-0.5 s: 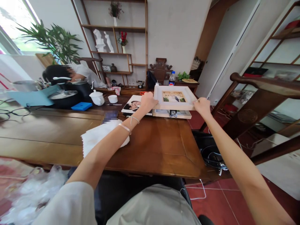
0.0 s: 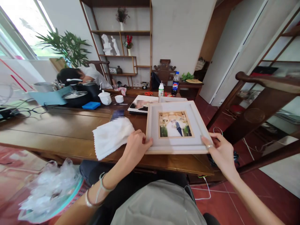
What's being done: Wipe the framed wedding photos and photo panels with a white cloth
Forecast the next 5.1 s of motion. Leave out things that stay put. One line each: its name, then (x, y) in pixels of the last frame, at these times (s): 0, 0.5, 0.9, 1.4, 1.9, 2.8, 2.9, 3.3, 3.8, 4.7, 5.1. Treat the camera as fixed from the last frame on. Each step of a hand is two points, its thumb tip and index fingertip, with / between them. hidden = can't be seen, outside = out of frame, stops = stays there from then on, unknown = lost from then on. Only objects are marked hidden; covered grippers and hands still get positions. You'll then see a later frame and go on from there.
light wooden framed wedding photo with golden backdrop: (175, 125) (169, 139) (164, 136) stops
white cloth: (112, 136) (112, 136) (112, 136) (112, 136) (114, 133) (113, 133) (114, 133) (139, 127) (143, 134) (143, 133) (142, 123)
left hand: (150, 138)/(144, 145) (144, 150)/(137, 157) (140, 146)/(135, 152) (125, 144)/(127, 131) (120, 140)/(123, 131) (122, 139)/(127, 135) (122, 139)/(127, 134) (141, 137)/(148, 136) (145, 145)/(156, 141) (142, 141)/(152, 139) (145, 128)/(150, 123)
right hand: (204, 138)/(206, 135) (196, 153)/(199, 152) (189, 152)/(195, 152) (186, 139)/(188, 133) (187, 139)/(189, 134) (185, 136)/(186, 132) (185, 136)/(187, 133) (185, 136)/(187, 133) (180, 136)/(175, 128) (183, 138)/(176, 131) (182, 138)/(175, 132)

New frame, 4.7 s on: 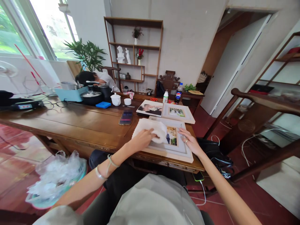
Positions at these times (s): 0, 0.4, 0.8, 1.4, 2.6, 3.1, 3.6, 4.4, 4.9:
white cloth: (150, 131) (149, 123) (148, 121) (147, 111) (149, 123) (147, 131) (149, 124) (154, 121) (153, 137)
left hand: (149, 137)/(157, 137) (151, 127)/(156, 123) (154, 125)/(156, 124) (150, 118)/(153, 119) (153, 128)/(157, 129) (151, 141)/(156, 139) (154, 134)/(159, 132) (159, 129)/(162, 128) (158, 148)/(164, 146)

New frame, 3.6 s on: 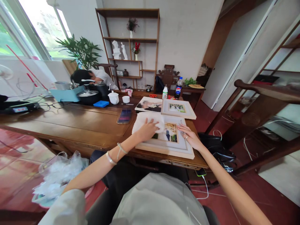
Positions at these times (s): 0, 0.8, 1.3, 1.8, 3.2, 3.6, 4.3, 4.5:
white cloth: (148, 122) (154, 119) (152, 135) (162, 124) (144, 116) (145, 122) (147, 117) (146, 123)
left hand: (154, 132)/(159, 131) (159, 127)/(162, 126) (158, 147)/(164, 145) (168, 131)/(171, 132) (148, 122)/(153, 124) (148, 131)/(154, 130) (151, 125)/(155, 123) (151, 130)/(155, 131)

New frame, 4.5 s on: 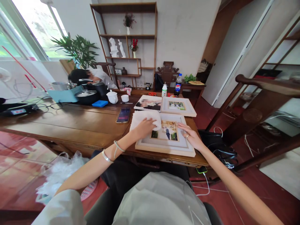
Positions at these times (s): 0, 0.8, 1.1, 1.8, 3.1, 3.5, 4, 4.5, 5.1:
white cloth: (145, 121) (148, 113) (141, 132) (149, 114) (168, 143) (162, 126) (163, 135) (175, 117) (143, 115)
left hand: (150, 128)/(155, 129) (154, 119)/(156, 119) (146, 142)/(151, 141) (155, 121)/(158, 120) (177, 161)/(179, 157) (173, 138)/(174, 133) (177, 147)/(176, 142) (178, 125)/(181, 125) (144, 121)/(149, 123)

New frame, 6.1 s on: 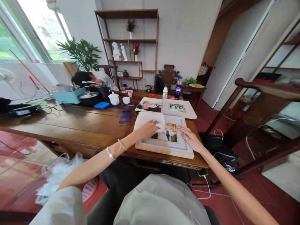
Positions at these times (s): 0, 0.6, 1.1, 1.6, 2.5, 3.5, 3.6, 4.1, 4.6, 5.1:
white cloth: (149, 122) (150, 118) (159, 138) (160, 119) (159, 126) (145, 116) (146, 124) (148, 118) (144, 129) (150, 117)
left hand: (156, 131)/(158, 130) (157, 126)/(159, 126) (170, 149)/(168, 149) (165, 128)/(168, 126) (169, 132)/(170, 130) (148, 123)/(151, 124) (149, 133)/(152, 134) (152, 127)/(155, 125) (152, 140)/(154, 138) (155, 126)/(158, 123)

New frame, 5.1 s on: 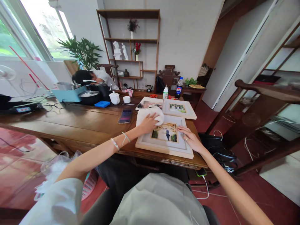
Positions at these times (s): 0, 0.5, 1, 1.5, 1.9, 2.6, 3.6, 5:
white cloth: (150, 117) (148, 134) (153, 116) (165, 142) (160, 122) (169, 144) (157, 115) (147, 122)
left hand: (155, 125)/(158, 123) (157, 146)/(156, 144) (159, 123)/(162, 121) (170, 155)/(170, 153) (165, 130)/(167, 129) (178, 154)/(177, 151) (159, 124)/(162, 124) (154, 131)/(154, 130)

